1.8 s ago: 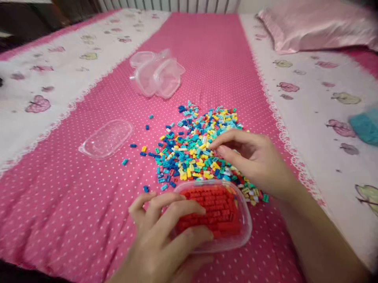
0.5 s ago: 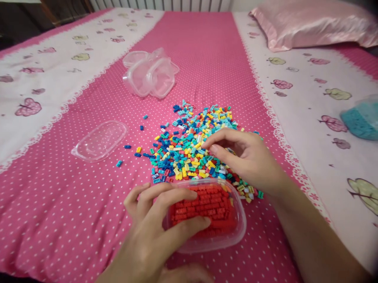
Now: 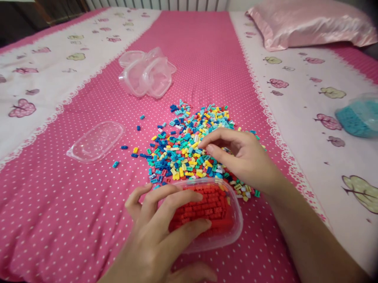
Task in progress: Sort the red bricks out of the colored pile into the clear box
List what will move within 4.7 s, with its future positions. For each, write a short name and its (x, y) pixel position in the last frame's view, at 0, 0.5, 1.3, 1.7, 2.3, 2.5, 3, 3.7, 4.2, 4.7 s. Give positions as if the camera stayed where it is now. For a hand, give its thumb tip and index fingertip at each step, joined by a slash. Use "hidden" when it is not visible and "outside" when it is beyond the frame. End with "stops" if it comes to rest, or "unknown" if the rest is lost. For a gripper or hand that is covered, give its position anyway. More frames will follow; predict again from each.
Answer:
long strip of joined red bricks: (213, 224) (213, 224) (208, 230) (203, 226) (195, 220) (196, 213) (193, 192) (194, 192) (195, 190) (195, 188)
left hand: (214, 265)/(209, 225) (207, 273)/(199, 218) (215, 214)/(204, 221) (191, 224)/(184, 237) (179, 223)/(186, 237) (180, 217)/(185, 231) (185, 196)/(191, 195) (181, 198)/(193, 199) (185, 197)/(196, 196) (189, 193)/(197, 190)
right hand: (206, 146)/(197, 150) (220, 158)/(216, 173) (206, 228)/(195, 203) (234, 213)/(239, 221) (227, 210)/(226, 212) (228, 206)/(229, 209) (219, 188)/(225, 190) (216, 183)/(220, 189) (216, 180)/(221, 187) (216, 175)/(222, 181)

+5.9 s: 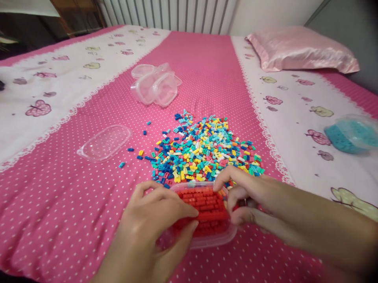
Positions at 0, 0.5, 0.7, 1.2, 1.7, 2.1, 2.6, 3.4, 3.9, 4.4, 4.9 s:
long strip of joined red bricks: (202, 218) (205, 226) (205, 226) (200, 227) stops
small red brick: hidden hidden hidden hidden hidden hidden (229, 167) (221, 171) (218, 181) (213, 186) (211, 185)
left hand: (189, 215)/(199, 219) (199, 223)/(201, 230) (199, 219)/(197, 231) (187, 201)/(190, 216) (174, 192)/(182, 198) (181, 195)/(188, 204) (128, 181)/(135, 165) (171, 186)/(172, 186) (196, 189)/(201, 187) (203, 183)/(214, 188) (204, 185)/(211, 192)
right hand: (230, 214)/(218, 202) (237, 205)/(235, 204) (236, 204)/(238, 214) (238, 216)/(223, 241) (234, 214)/(211, 233) (224, 201)/(236, 211) (227, 168)/(225, 167) (222, 174)/(221, 174) (215, 186)/(220, 184) (214, 188)/(214, 188) (212, 188)/(212, 190)

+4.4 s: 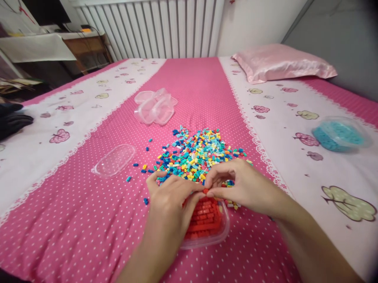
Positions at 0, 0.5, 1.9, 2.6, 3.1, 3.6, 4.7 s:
long strip of joined red bricks: (201, 227) (201, 227) (202, 228) (198, 218) (201, 210) (197, 211) (206, 226)
small red brick: (206, 191) (205, 191) (228, 204) (218, 212) (218, 204) (216, 203) hidden
left hand: (198, 189)/(206, 193) (199, 191)/(204, 197) (194, 221)/(190, 233) (188, 220)/(190, 223) (205, 209)/(213, 216) (203, 211)/(213, 209) (207, 227)/(214, 231)
right hand: (207, 194)/(206, 193) (206, 193)/(205, 195) (238, 206)/(226, 208) (224, 217)/(212, 213) (220, 207)/(218, 202) (219, 202)/(226, 198) (225, 223)/(215, 226)

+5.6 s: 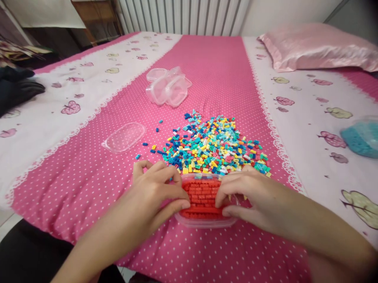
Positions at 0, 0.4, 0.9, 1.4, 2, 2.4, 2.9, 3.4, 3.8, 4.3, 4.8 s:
small red brick piece: hidden hidden hidden hidden hidden hidden hidden hidden hidden (217, 168) (217, 158)
left hand: (187, 200)/(186, 207) (193, 204)/(192, 211) (194, 208)/(192, 216) (191, 201)/(187, 211) (174, 177)/(183, 180) (159, 169)/(163, 167) (184, 173)/(183, 177) (181, 179)/(179, 181) (200, 159)/(200, 161) (217, 168)/(214, 162) (218, 158)/(217, 158)
right hand: (226, 208)/(218, 211) (224, 205)/(218, 209) (227, 209)/(220, 216) (227, 196)/(223, 208) (226, 207)/(220, 213) (223, 203)/(215, 194) (226, 161)/(220, 161) (216, 168)/(212, 161) (217, 166)/(211, 168) (220, 167)/(217, 167) (218, 159)/(219, 158)

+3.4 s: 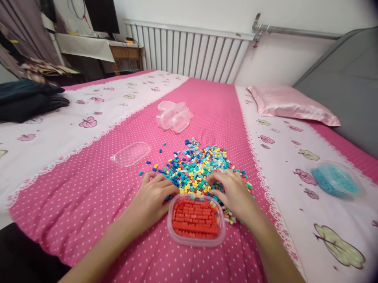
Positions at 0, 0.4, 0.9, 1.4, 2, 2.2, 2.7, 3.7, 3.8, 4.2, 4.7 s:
small red brick piece: hidden hidden (211, 190) (212, 181) (213, 182) (213, 182) (213, 180) (213, 178) stops
left hand: (180, 197)/(178, 199) (197, 181)/(197, 183) (212, 190)/(209, 184) (213, 181)/(212, 181) (214, 181)/(211, 182) (214, 183)/(211, 183) (214, 184)/(210, 181) (204, 193)/(203, 193) (204, 192)/(201, 193) (204, 191)/(203, 192) (205, 184)/(206, 186)
right hand: (211, 191)/(207, 184) (212, 190)/(206, 191) (214, 190)/(211, 190) (213, 182)/(213, 182) (216, 184)/(214, 182) (215, 184)/(213, 183) (213, 182)/(213, 179) (216, 179)/(212, 179) (216, 179)/(211, 179) (219, 177)/(216, 176) (217, 178)/(214, 179)

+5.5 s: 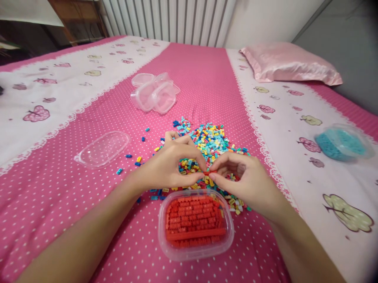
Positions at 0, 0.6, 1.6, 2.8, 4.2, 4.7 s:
small red brick piece: (207, 173) (197, 188) (199, 204) hidden hidden hidden
small red brick: hidden hidden hidden hidden (226, 186) (215, 194)
left hand: (203, 174)/(203, 174) (200, 197)/(191, 191) (192, 184)/(184, 173) (201, 186)/(199, 190) (201, 185)/(196, 185) (218, 202)/(214, 196)
right hand: (211, 175)/(212, 173) (205, 188)/(203, 192) (204, 195)/(205, 210) (243, 166)/(231, 173) (235, 188)/(229, 188) (222, 195)/(217, 196)

